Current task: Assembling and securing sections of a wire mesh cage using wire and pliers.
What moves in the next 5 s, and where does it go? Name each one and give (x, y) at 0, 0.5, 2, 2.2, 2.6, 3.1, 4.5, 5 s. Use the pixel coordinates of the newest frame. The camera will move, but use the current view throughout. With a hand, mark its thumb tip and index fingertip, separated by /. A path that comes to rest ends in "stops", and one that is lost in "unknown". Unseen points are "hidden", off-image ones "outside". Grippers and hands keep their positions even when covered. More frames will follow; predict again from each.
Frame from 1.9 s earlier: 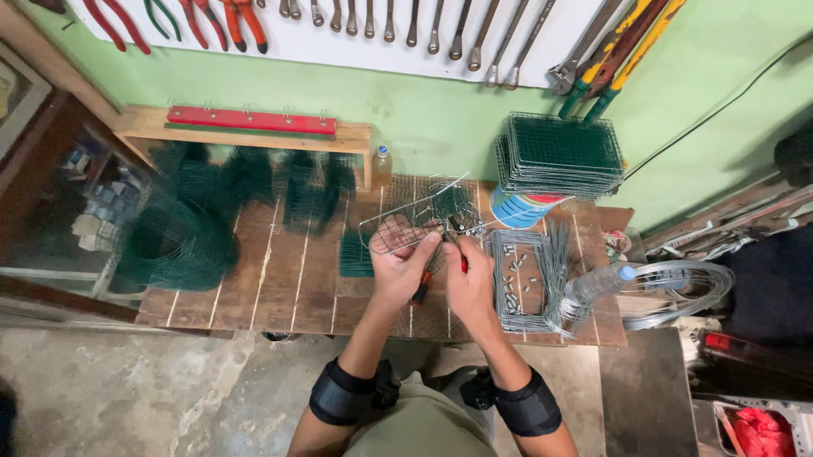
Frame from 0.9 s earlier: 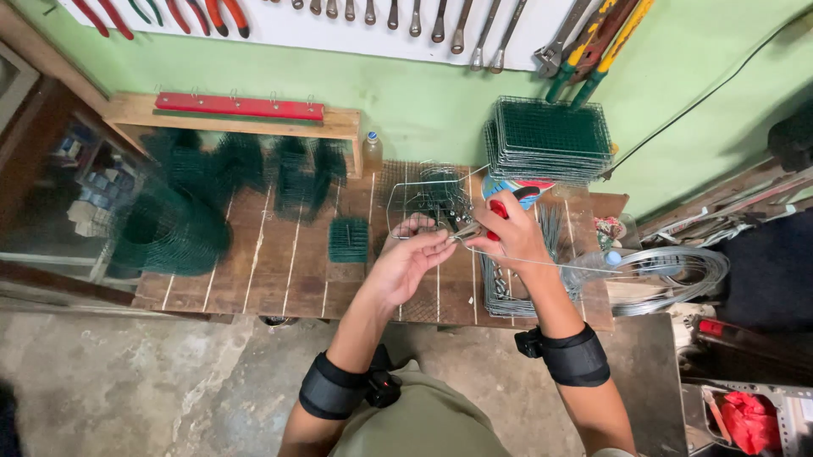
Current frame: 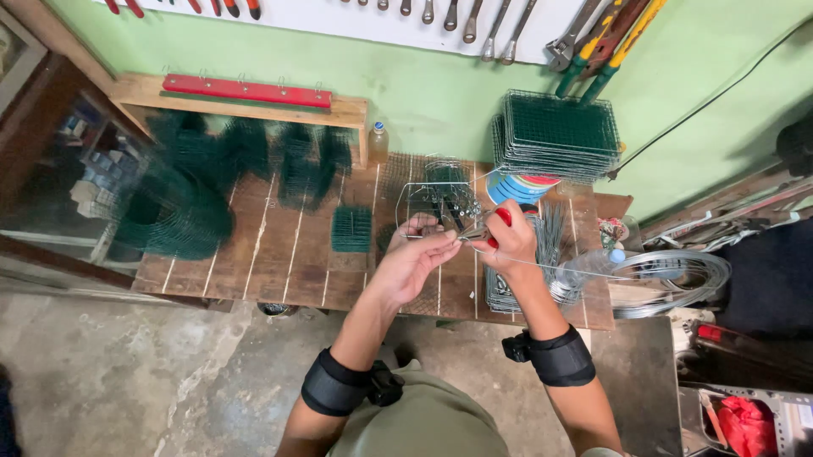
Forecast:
red-handled pliers: (490, 228) (480, 241) (490, 250) (462, 242) (458, 242) (459, 242) (469, 250) (479, 242)
bent wire frame with mesh piece: (437, 212) (419, 200) (440, 200) (441, 197) (446, 201) (441, 196) (447, 200) (454, 212)
left hand: (445, 235)/(435, 221) (445, 224)/(427, 208) (436, 233)/(427, 210) (434, 227)/(429, 211) (436, 224)/(430, 215) (439, 231)/(433, 222) (444, 235)/(431, 216) (448, 251)/(448, 239)
right hand: (459, 244)/(489, 226) (459, 239)/(479, 225) (486, 234)/(477, 229) (462, 244)/(460, 238) (451, 242)/(453, 244) (452, 240)/(453, 243) (460, 240)/(463, 241) (460, 255)/(471, 229)

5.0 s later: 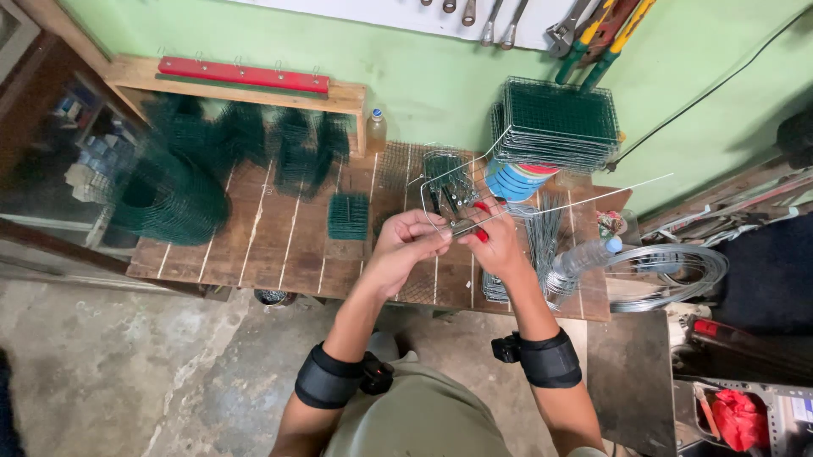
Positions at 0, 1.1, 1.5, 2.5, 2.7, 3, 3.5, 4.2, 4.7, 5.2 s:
red-handled pliers: (475, 227) (465, 249) (466, 252) (504, 252) (500, 255) (490, 258) (475, 247) (434, 206) (422, 209) (424, 203)
bent wire frame with mesh piece: (450, 197) (451, 198) (455, 200) (461, 197) (454, 199) (448, 196) (433, 184) (407, 147) (406, 149) (409, 155)
left hand: (443, 236)/(443, 224) (448, 236)/(441, 226) (449, 234)/(443, 229) (438, 227)/(425, 203) (454, 240)/(436, 195) (448, 236)/(441, 204) (435, 218)/(424, 196) (415, 177)/(411, 152) (414, 176)/(414, 159) (408, 171)/(413, 161)
right hand: (456, 241)/(467, 215) (457, 240)/(462, 243) (462, 242)/(460, 258) (508, 233)/(507, 216) (510, 229)/(499, 228) (497, 236)/(484, 231) (477, 230)/(470, 225) (445, 192)/(429, 190) (432, 189)/(420, 214) (430, 176)/(414, 195)

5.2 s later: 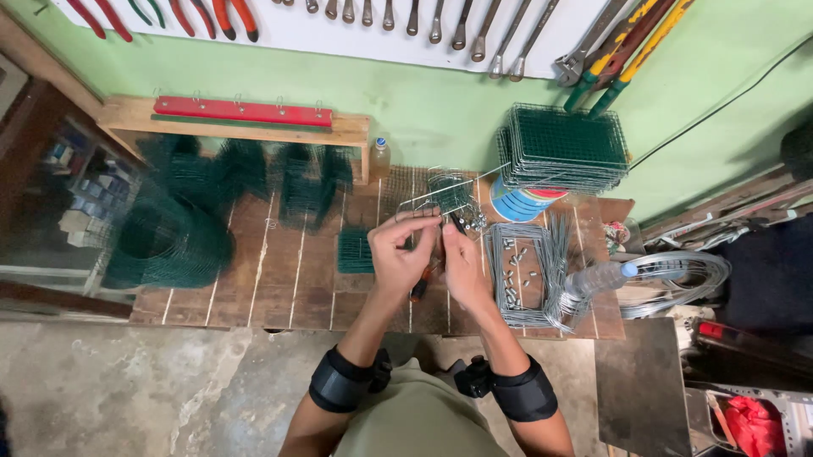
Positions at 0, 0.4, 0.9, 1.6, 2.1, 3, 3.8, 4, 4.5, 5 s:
red-handled pliers: (445, 250) (457, 238) (473, 226) (449, 249) (463, 247) (485, 231) (479, 239) (476, 236) (479, 235) (482, 224)
bent wire frame with mesh piece: (429, 207) (427, 195) (434, 201) (424, 205) (419, 189) (436, 214) (445, 204) (446, 199) (457, 190) (453, 181)
left hand: (431, 224)/(437, 215) (439, 227)/(438, 209) (445, 235)/(444, 214) (433, 232)/(433, 218) (428, 226)/(425, 206) (420, 227)/(411, 196) (430, 232)/(426, 202) (426, 230)/(427, 203) (433, 228)/(435, 194) (436, 212)/(430, 188)
right hand: (451, 226)/(434, 241) (454, 228)/(450, 227) (462, 234)/(468, 223) (448, 235)/(450, 229) (450, 241)/(456, 249) (480, 216)/(476, 219) (464, 221)/(460, 225) (459, 217)/(458, 210) (467, 215)/(464, 226) (464, 210)/(462, 218)

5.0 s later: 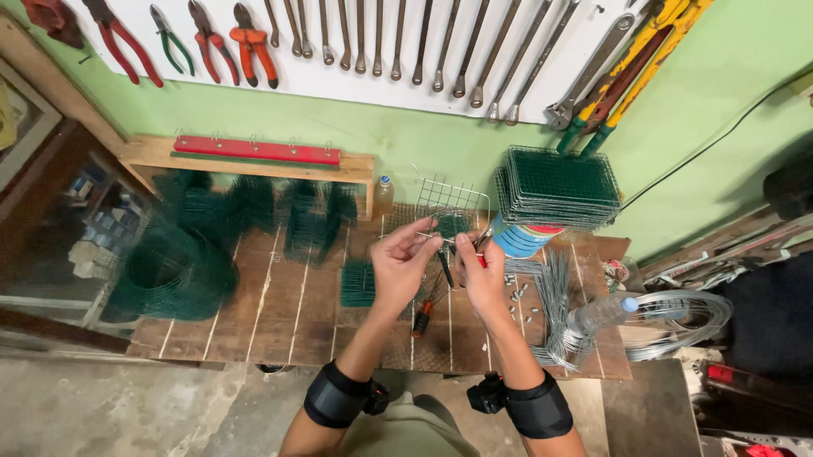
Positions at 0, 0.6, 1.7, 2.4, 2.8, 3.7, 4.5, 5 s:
red-handled pliers: (479, 254) (497, 253) (456, 268) (459, 265) (458, 266) (493, 252) (484, 258) (479, 268)
bent wire frame with mesh piece: (451, 213) (462, 221) (443, 206) (452, 209) (450, 221) (471, 222) (460, 237) (462, 228)
left hand: (435, 243)/(430, 220) (447, 249)/(452, 233) (443, 237)/(442, 217) (452, 238)/(452, 219) (452, 244)/(457, 228) (456, 258)/(460, 233) (456, 265)/(460, 240) (454, 260)/(453, 234)
right hand: (462, 240)/(460, 248) (481, 241)/(481, 251) (461, 250)/(446, 268) (467, 247)/(447, 262) (468, 249)/(459, 278) (469, 260)/(483, 241) (471, 264)/(469, 249) (461, 265)/(463, 261)

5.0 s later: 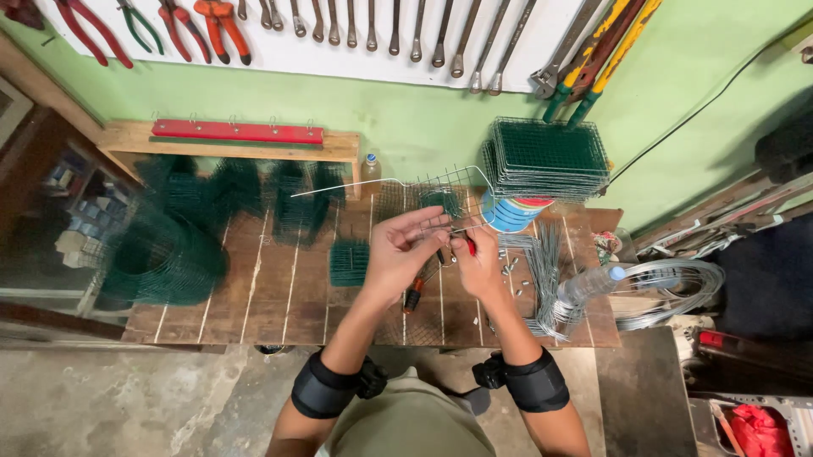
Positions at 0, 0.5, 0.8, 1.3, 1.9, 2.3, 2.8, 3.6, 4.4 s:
red-handled pliers: (467, 242) (455, 252) (454, 255) (469, 248) (473, 237) (474, 237) (470, 240) (464, 241) (453, 268)
bent wire frame with mesh piece: (448, 202) (446, 204) (446, 205) (440, 191) (442, 206) (444, 212) (445, 220) (441, 218) (418, 207)
left hand: (441, 236)/(439, 208) (444, 233)/(445, 211) (443, 234)/(443, 216) (429, 229)/(426, 201) (430, 235)/(433, 209) (428, 238)/(433, 216) (431, 242)/(441, 223) (430, 244)/(438, 220) (408, 238)/(409, 215)
right hand: (449, 240)/(452, 237) (455, 239)/(446, 258) (457, 241)/(447, 264) (458, 242)/(465, 235) (456, 244)/(468, 223) (453, 246)/(469, 223) (450, 249)/(464, 225) (446, 251)/(464, 234) (444, 256)/(453, 240)

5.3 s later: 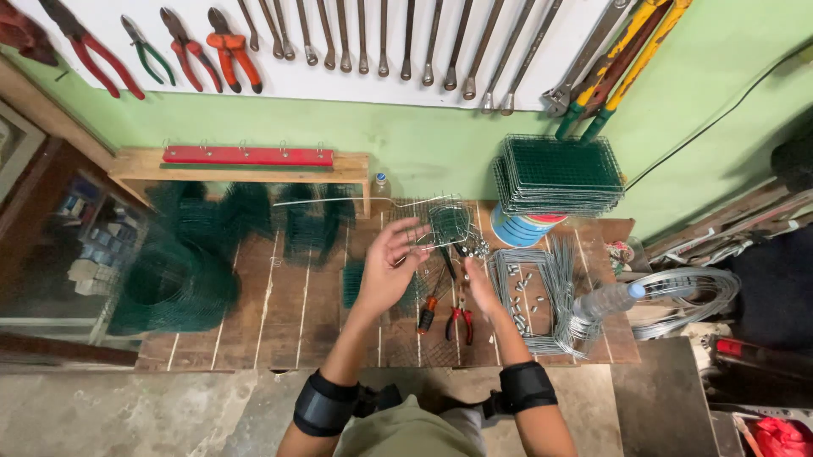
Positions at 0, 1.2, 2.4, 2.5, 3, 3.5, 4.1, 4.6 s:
bent wire frame with mesh piece: (431, 223) (464, 225) (473, 233) (476, 232) (479, 237) (476, 236) (476, 238) (464, 237)
left hand: (418, 254)/(417, 220) (436, 255)/(438, 233) (441, 256)/(433, 243) (441, 263)/(442, 251) (454, 272)/(456, 245) (453, 265)/(440, 233) (453, 261)/(432, 219) (440, 260)/(428, 226)
right hand: (469, 260)/(464, 258) (482, 247)/(482, 236) (487, 256)/(488, 248) (492, 255)/(491, 247) (492, 258)/(490, 250) (487, 261)/(488, 253) (481, 266)/(483, 263) (475, 266)/(477, 264)

